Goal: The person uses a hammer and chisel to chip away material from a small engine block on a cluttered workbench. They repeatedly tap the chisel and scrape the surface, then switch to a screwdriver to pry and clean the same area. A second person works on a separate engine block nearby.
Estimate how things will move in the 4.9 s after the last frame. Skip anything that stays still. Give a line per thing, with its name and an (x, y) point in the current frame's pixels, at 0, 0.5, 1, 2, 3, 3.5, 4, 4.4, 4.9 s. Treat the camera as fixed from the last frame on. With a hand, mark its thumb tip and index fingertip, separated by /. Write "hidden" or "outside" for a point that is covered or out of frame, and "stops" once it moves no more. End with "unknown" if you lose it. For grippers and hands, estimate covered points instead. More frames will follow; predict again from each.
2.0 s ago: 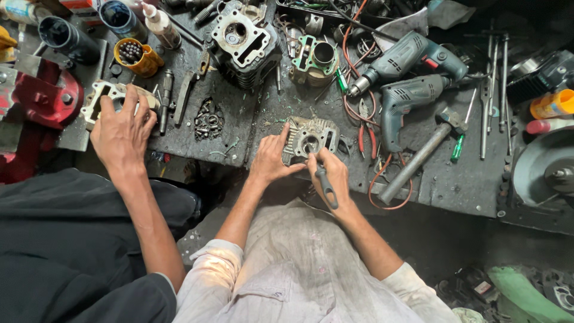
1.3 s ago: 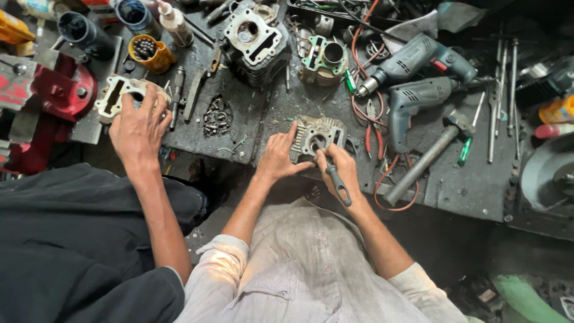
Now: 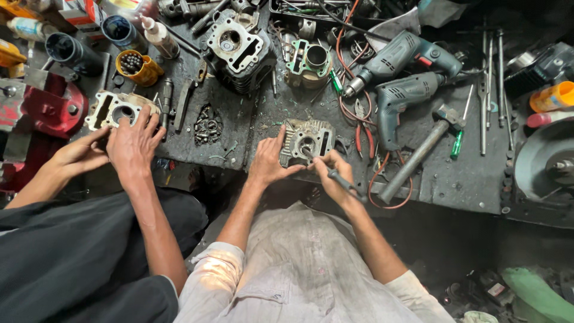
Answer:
gray-handled chisel scraper: (336, 177) (342, 169) (349, 168) stops
right hand: (315, 158)/(317, 163) (320, 149)/(321, 155) (325, 149)/(327, 156) stops

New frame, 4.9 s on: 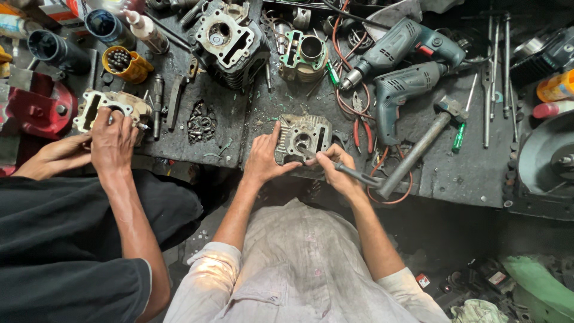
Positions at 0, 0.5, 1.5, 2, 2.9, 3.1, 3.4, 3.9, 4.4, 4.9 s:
small finned engine block: (304, 140) (303, 140) (303, 139) (302, 138) (299, 142) (293, 141) (287, 138) (282, 139) (283, 139) (289, 144)
gray-handled chisel scraper: (343, 168) (347, 166) (348, 158) (339, 169) (331, 126) (318, 119) (312, 140) (318, 126) (323, 129) (318, 149)
left hand: (304, 165)/(277, 115) (303, 165)/(277, 115) (303, 165)/(277, 115) (302, 164)/(275, 113) (302, 167)/(275, 117) (297, 164)/(269, 114) (292, 162)/(262, 112) (288, 162)/(259, 112) (289, 162)/(260, 113) (288, 167)/(267, 117)
right hand: (319, 152)/(322, 157) (320, 150)/(323, 156) (316, 145)/(319, 151) (315, 145)/(315, 149) (309, 139)/(317, 143) (302, 131)/(305, 126) (296, 135)/(302, 133) (294, 131)/(305, 134) (298, 129)/(306, 130) (299, 137)/(310, 140)

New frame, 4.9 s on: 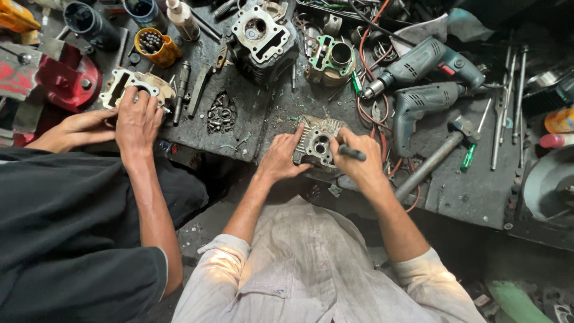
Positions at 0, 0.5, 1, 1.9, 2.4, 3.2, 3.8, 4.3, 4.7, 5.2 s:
small finned engine block: (319, 144) (334, 149) (345, 152) (338, 154) (338, 151) (338, 148) (338, 148) (339, 146) stops
gray-handled chisel scraper: (347, 152) (364, 174) (387, 177) (376, 159) (376, 165) (383, 164) (379, 154) (372, 165) (399, 162) (379, 166)
left hand: (314, 166)/(303, 114) (323, 172)/(325, 127) (331, 166)/(333, 119) (329, 169)/(329, 125) (326, 167)/(329, 125) (326, 163)/(328, 122) stops
right hand: (330, 137)/(340, 142) (350, 154)/(356, 152) (365, 160)/(364, 167) (353, 152)/(362, 155) (352, 154)/(363, 157) (357, 152)/(365, 155) (354, 150)/(365, 152) (355, 152)/(364, 151) (379, 141)/(384, 145) (362, 151)/(370, 153)

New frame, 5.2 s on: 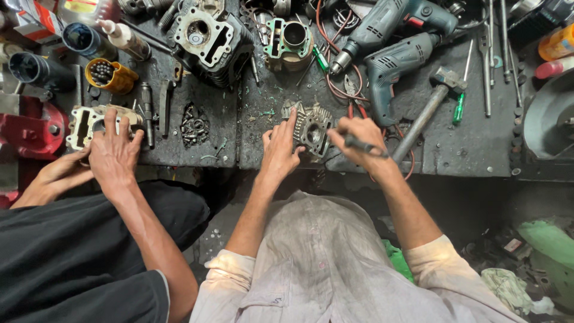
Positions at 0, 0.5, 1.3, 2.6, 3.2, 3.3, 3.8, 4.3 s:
small finned engine block: (310, 129) (312, 130) (308, 135) (311, 116) (317, 121) (316, 121) (303, 117) (300, 115)
gray-handled chisel scraper: (356, 144) (368, 142) (386, 132) (455, 69) stops
green-handled screwdriver: (462, 87) (462, 87) (462, 87) (473, 72) (458, 61) (376, 98) (351, 72) (353, 98)
left hand: (304, 152)/(292, 108) (304, 152)/(292, 110) (300, 152)/(284, 109) (309, 131)/(287, 101) (320, 138)/(287, 110) (317, 140)/(287, 110) (303, 137)/(290, 111) (303, 135)/(288, 108)
right hand: (331, 134)/(341, 134) (337, 135)/(342, 141) (360, 124)/(363, 127) (464, 81)/(488, 73) (497, 56)/(468, 51) (432, 72)/(390, 90) (376, 39)/(352, 69) (401, 73)/(371, 92)

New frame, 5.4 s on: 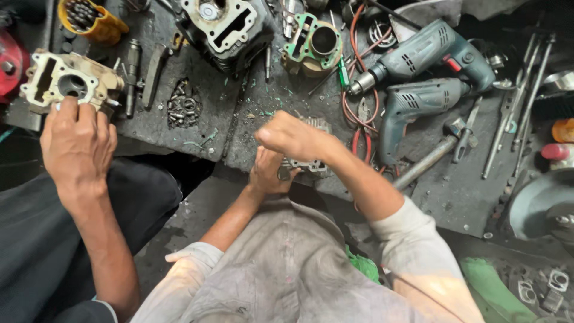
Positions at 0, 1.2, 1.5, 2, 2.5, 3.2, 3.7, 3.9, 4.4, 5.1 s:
small finned engine block: (307, 148) (314, 167) (316, 164) (336, 163) (318, 138) (308, 112) (311, 110) (312, 106) (317, 102) (320, 83)
green-handled screwdriver: hidden (371, 201) (416, 227) (411, 208) (380, 166) (364, 120) (353, 90) (368, 86) (375, 94) (373, 54)
left hand: (300, 168)/(287, 140) (311, 194)/(294, 161) (296, 145)/(276, 131) (336, 171)/(324, 149) (309, 156)/(307, 134) (313, 115)/(291, 73) (320, 115)/(290, 69) (320, 113)/(292, 65) (325, 110)/(290, 56) (325, 98)/(296, 50)
right hand: (270, 128)/(283, 138) (425, 203)/(403, 213) (488, 227)/(457, 234) (491, 222)/(453, 225) (450, 190)/(416, 192) (379, 120)/(361, 140) (405, 77)/(388, 105) (432, 65)/(407, 93) (433, 88)/(407, 109) (431, 24)/(412, 56)

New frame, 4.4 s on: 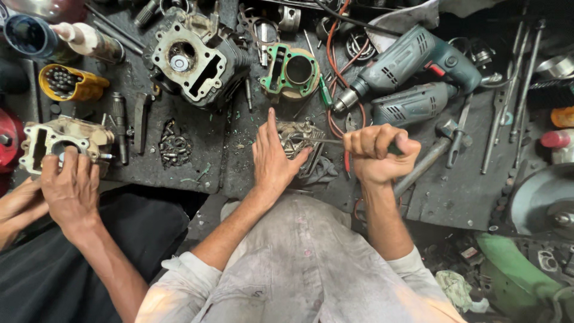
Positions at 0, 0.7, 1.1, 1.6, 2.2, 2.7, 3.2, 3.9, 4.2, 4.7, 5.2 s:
small finned engine block: (300, 145) (301, 124) (302, 121) (303, 119) (296, 122) (288, 120) (286, 120) (284, 125) (281, 127) (274, 120) (275, 126)
green-handled screwdriver: (352, 143) (346, 102) (349, 103) (352, 107) (338, 131) (292, 122) (300, 139) (298, 153) (282, 148) (279, 152) (269, 145)
left hand: (309, 150)/(266, 107) (308, 136)/(273, 96) (309, 133)/(276, 94) (310, 133)/(276, 96) (305, 138)/(270, 101) (298, 134)/(262, 98) (297, 137)/(263, 101) (294, 141)/(260, 105) (292, 142)/(258, 105) (286, 136)/(254, 103) (286, 143)/(255, 111)
right hand: (406, 138)/(385, 154) (398, 72)/(385, 99) (405, 79)/(390, 103) (409, 80)/(393, 105) (399, 128)/(381, 148) (314, 137)/(312, 159) (305, 160)/(319, 173) (301, 172)/(315, 186) (272, 169)/(287, 183) (261, 178)/(277, 183) (254, 175)/(263, 181)

